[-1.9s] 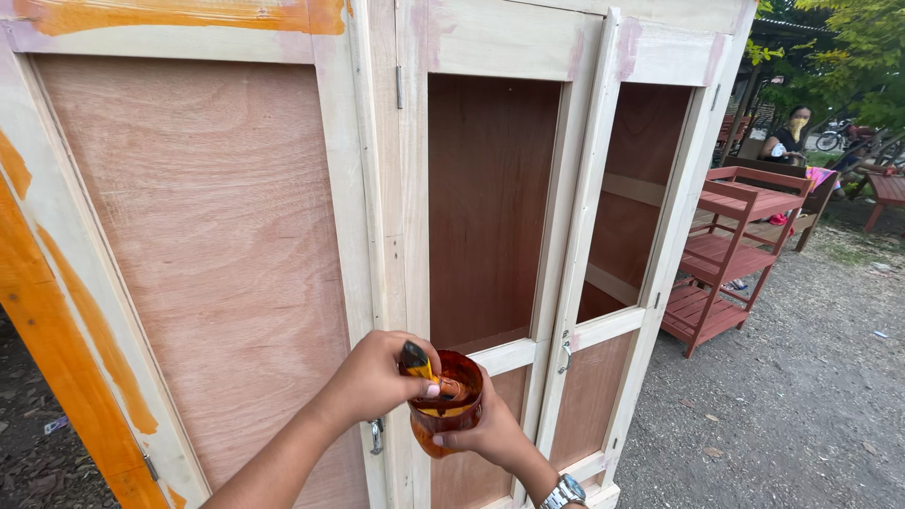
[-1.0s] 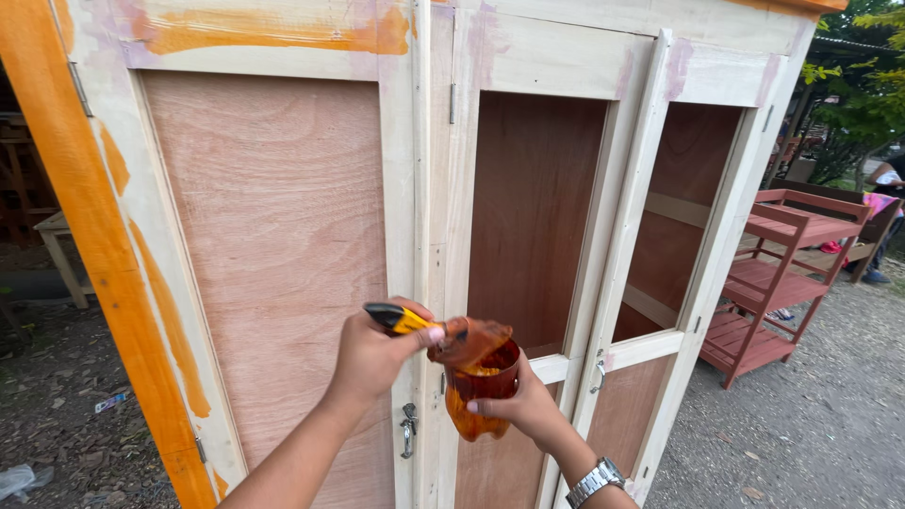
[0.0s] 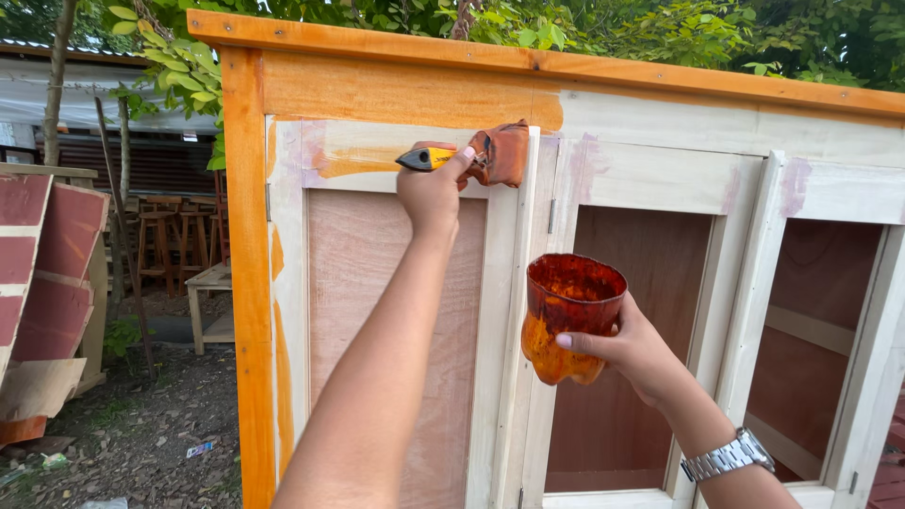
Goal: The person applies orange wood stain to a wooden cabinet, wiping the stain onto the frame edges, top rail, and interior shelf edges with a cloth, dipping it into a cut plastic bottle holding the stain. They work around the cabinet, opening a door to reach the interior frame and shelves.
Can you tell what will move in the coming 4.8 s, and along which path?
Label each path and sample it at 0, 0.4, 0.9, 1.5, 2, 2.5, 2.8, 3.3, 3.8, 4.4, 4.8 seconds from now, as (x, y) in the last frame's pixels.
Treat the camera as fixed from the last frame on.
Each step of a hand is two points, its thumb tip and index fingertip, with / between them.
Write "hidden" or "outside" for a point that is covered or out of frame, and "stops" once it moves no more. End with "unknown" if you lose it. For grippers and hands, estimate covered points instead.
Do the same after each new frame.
yellow-handled brush wrapped in cloth: (467, 158) (471, 146) (408, 151) (240, 141) (252, 126) (239, 123) (235, 132) (219, 127) (218, 126) (209, 83) (223, 102)
cut plastic bottle of stain: (570, 318) (570, 303) (509, 275) (479, 262) (494, 272) (477, 274) (495, 264) (480, 261) (471, 261) stops
left hand: (469, 149)/(455, 152) (475, 134)/(455, 147) (406, 139)/(388, 155) (238, 128)/(216, 144) (264, 130)/(245, 127) (250, 131)/(230, 128) (241, 129)/(225, 137) (223, 121)/(208, 134) (222, 103)/(191, 111) (219, 91)/(212, 94) (220, 83)/(196, 95)
right hand: (563, 338)/(584, 290) (560, 317)/(581, 278) (500, 291)/(524, 251) (469, 276)/(493, 235) (484, 280)/(506, 246) (474, 289)/(485, 253) (500, 272)/(497, 251) (473, 272)/(484, 239) (457, 273)/(477, 237) stops

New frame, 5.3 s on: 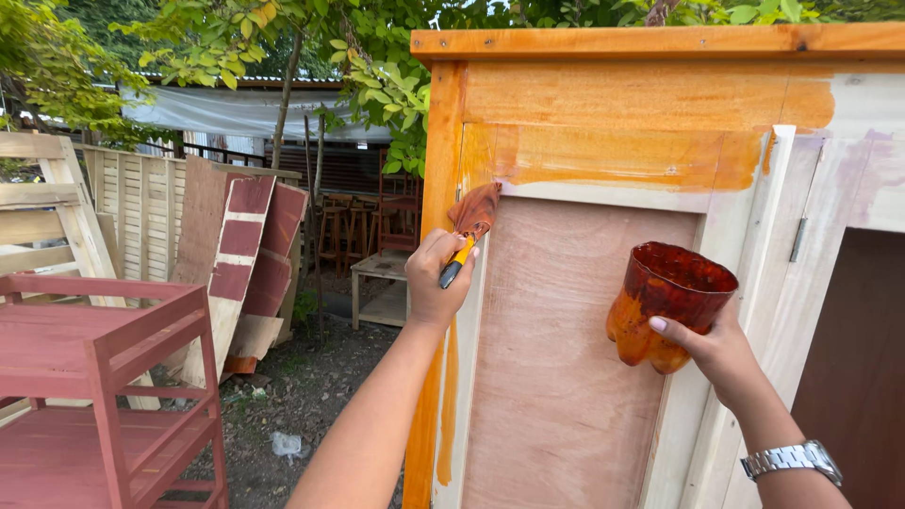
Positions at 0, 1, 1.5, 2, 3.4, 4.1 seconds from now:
yellow-handled brush wrapped in cloth: (468, 236) (449, 204) (455, 222) (469, 144) (465, 281) (488, 384)
cut plastic bottle of stain: (669, 307) (602, 309) (584, 297) (635, 301) (678, 369) (685, 448)
left hand: (473, 252)/(459, 246) (454, 205)/(441, 219) (459, 220)/(445, 235) (462, 133)/(452, 157) (474, 293)/(468, 297) (489, 405)/(491, 385)
right hand: (653, 323)/(682, 276) (584, 330)/(622, 285) (572, 312)/(602, 273) (629, 320)/(646, 266) (655, 396)/(705, 347) (659, 470)/(714, 423)

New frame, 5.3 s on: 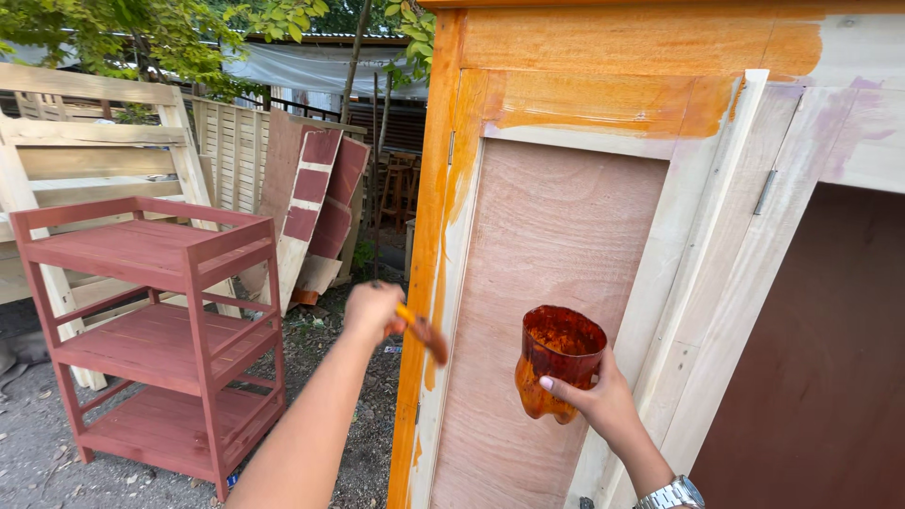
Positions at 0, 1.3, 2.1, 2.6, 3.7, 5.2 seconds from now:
yellow-handled brush wrapped in cloth: (417, 328) (431, 239) (431, 189) (436, 183) (449, 196) (432, 178)
cut plastic bottle of stain: (559, 363) (513, 319) (529, 326) (553, 326) (609, 323) (597, 325)
left hand: (399, 291)/(399, 297) (410, 268)/(424, 271) (413, 220)/(416, 195) (412, 209)/(413, 190) (438, 226)/(438, 202) (417, 208)/(419, 189)
right hand: (544, 378)/(578, 339) (492, 331)/(540, 306) (510, 338)/(557, 311) (533, 339)/(581, 310) (582, 328)/(641, 305) (573, 324)/(627, 309)

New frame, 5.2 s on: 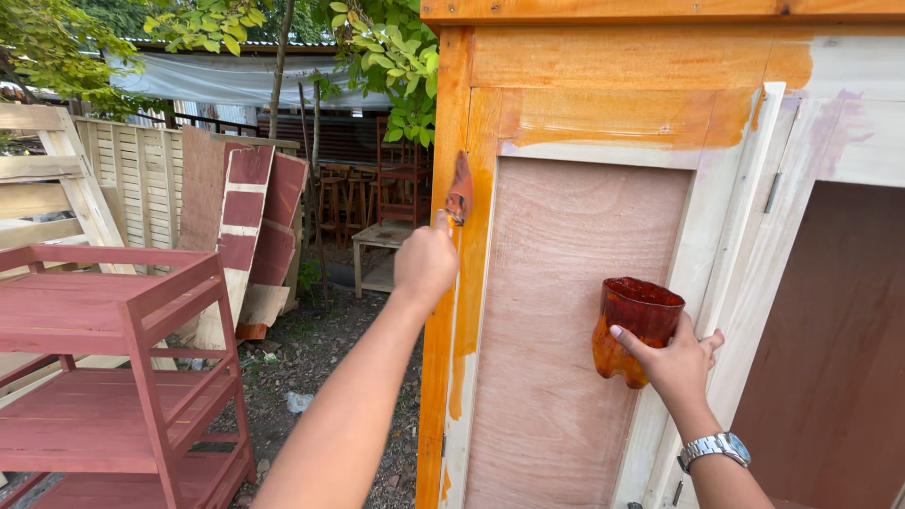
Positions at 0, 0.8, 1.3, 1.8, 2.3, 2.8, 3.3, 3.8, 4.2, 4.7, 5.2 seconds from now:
yellow-handled brush wrapped in cloth: (455, 202) (451, 216) (449, 318) (447, 272) (455, 304) (453, 248) (447, 363) (463, 317) (454, 345) (464, 367) (505, 328)
cut plastic bottle of stain: (635, 331) (630, 339) (626, 337) (623, 336) (622, 339) (624, 339) (622, 339) (628, 356) (632, 379) (633, 386) (632, 436)
cabinet door with plywood panel: (566, 339) (566, 339) (566, 339) (566, 339) (566, 339) (566, 339) (566, 339) (566, 339) (566, 339) (566, 339) (571, 386)
left hand: (444, 235)/(440, 214) (440, 250)/(441, 244) (444, 351)/(436, 340) (445, 308)/(439, 299) (459, 343)/(445, 317) (455, 285)/(442, 262) (447, 402)/(433, 381) (461, 342)/(456, 340) (461, 376)/(450, 369) (474, 385)/(466, 386) (501, 362)/(497, 353)
right hand: (615, 334)/(657, 311) (614, 339)/(651, 317) (611, 335)/(642, 312) (615, 334)/(644, 306) (609, 339)/(634, 313) (611, 342)/(638, 314) (610, 341)/(638, 308) (618, 363)/(632, 325) (623, 391)/(635, 350) (625, 393)/(640, 355) (627, 448)/(640, 392)

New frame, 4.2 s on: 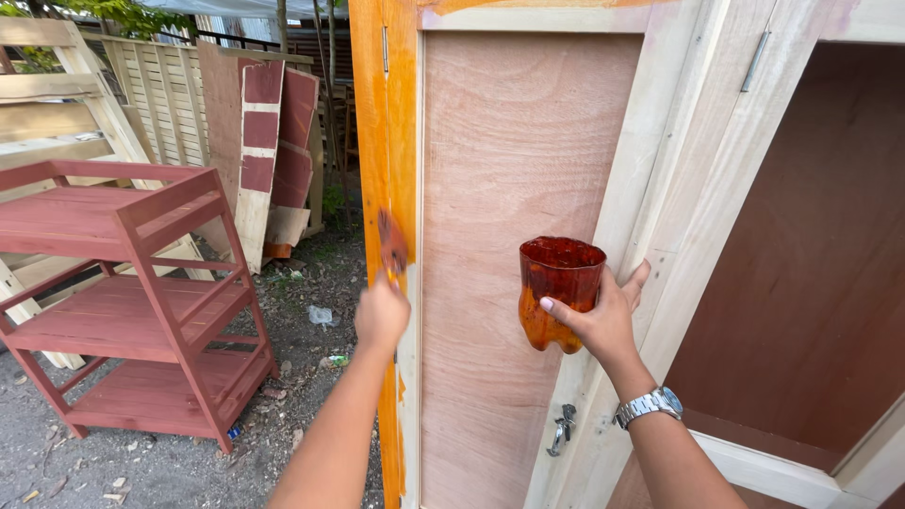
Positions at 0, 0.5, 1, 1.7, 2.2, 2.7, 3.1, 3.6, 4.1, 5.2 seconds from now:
yellow-handled brush wrapped in cloth: (392, 254) (410, 279) (412, 231) (104, 277) (262, 425) outside outside outside outside (506, 475)
cut plastic bottle of stain: (559, 293) (557, 300) (523, 346) outside (407, 480) (445, 489) (456, 504) outside outside (517, 466)
cabinet door with plywood panel: (506, 262) (506, 262) (491, 291) (398, 307) (287, 275) (282, 245) stops
left hand: (396, 286)/(389, 279) (418, 297)/(413, 298) (404, 267)/(406, 259) (94, 384)/(94, 349) (211, 467)/(235, 426) (313, 469)/(336, 449) (405, 476)/(424, 469) outside/(436, 499) outside outside/(509, 481)
right hand: (542, 303)/(571, 263) (541, 305)/(575, 268) (507, 356)/(546, 303) outside/(336, 443) outside/(459, 437) outside/(497, 448) outside/(492, 451) outside/(504, 462) outside/(468, 448) outside/(537, 415)

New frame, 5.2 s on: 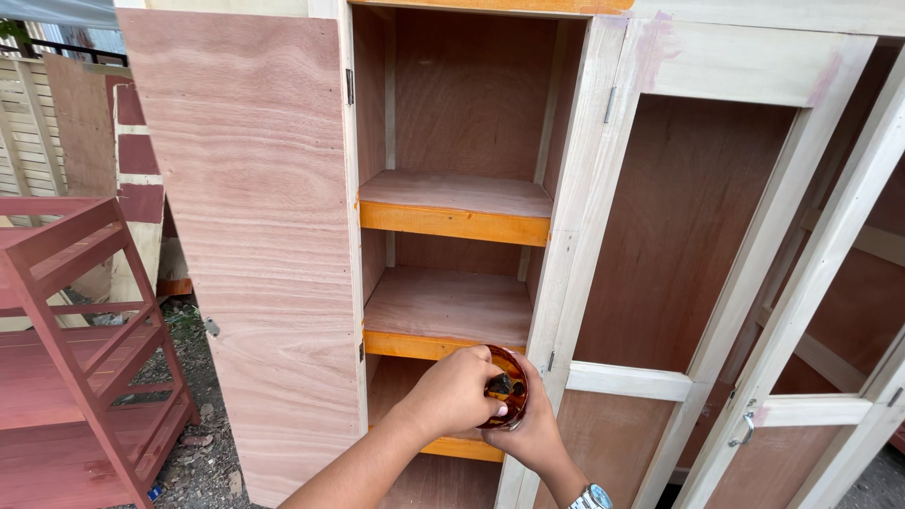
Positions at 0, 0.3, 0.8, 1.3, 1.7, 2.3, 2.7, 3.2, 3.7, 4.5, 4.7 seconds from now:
yellow-handled brush wrapped in cloth: (499, 387) (509, 369) (503, 354) (464, 321) (465, 305) (469, 301) (527, 310) (589, 327) (537, 302) (423, 251) (418, 256)
cut plastic bottle of stain: (501, 389) (512, 373) (502, 362) (452, 328) (454, 310) (458, 308) (514, 316) (573, 335) (530, 318) (454, 288) (445, 285)
left hand: (500, 413)/(501, 393) (517, 392)/(511, 374) (509, 378)/(503, 362) (415, 256)/(403, 226) (378, 260)/(356, 219) (443, 257)/(447, 235) (519, 257)/(530, 226) (539, 313)/(543, 310) (531, 328)/(523, 313) (424, 261)/(426, 246) (418, 262)/(410, 255)
right hand: (482, 430)/(508, 352) (496, 411)/(524, 339) (485, 396)/(512, 329) (432, 355)/(469, 307) (439, 337)/(473, 290) (442, 335)/(476, 291) (495, 341)/(536, 300) (551, 358)/(597, 323) (508, 339)/(545, 300) (436, 310)/(472, 269) (428, 307)/(463, 264)

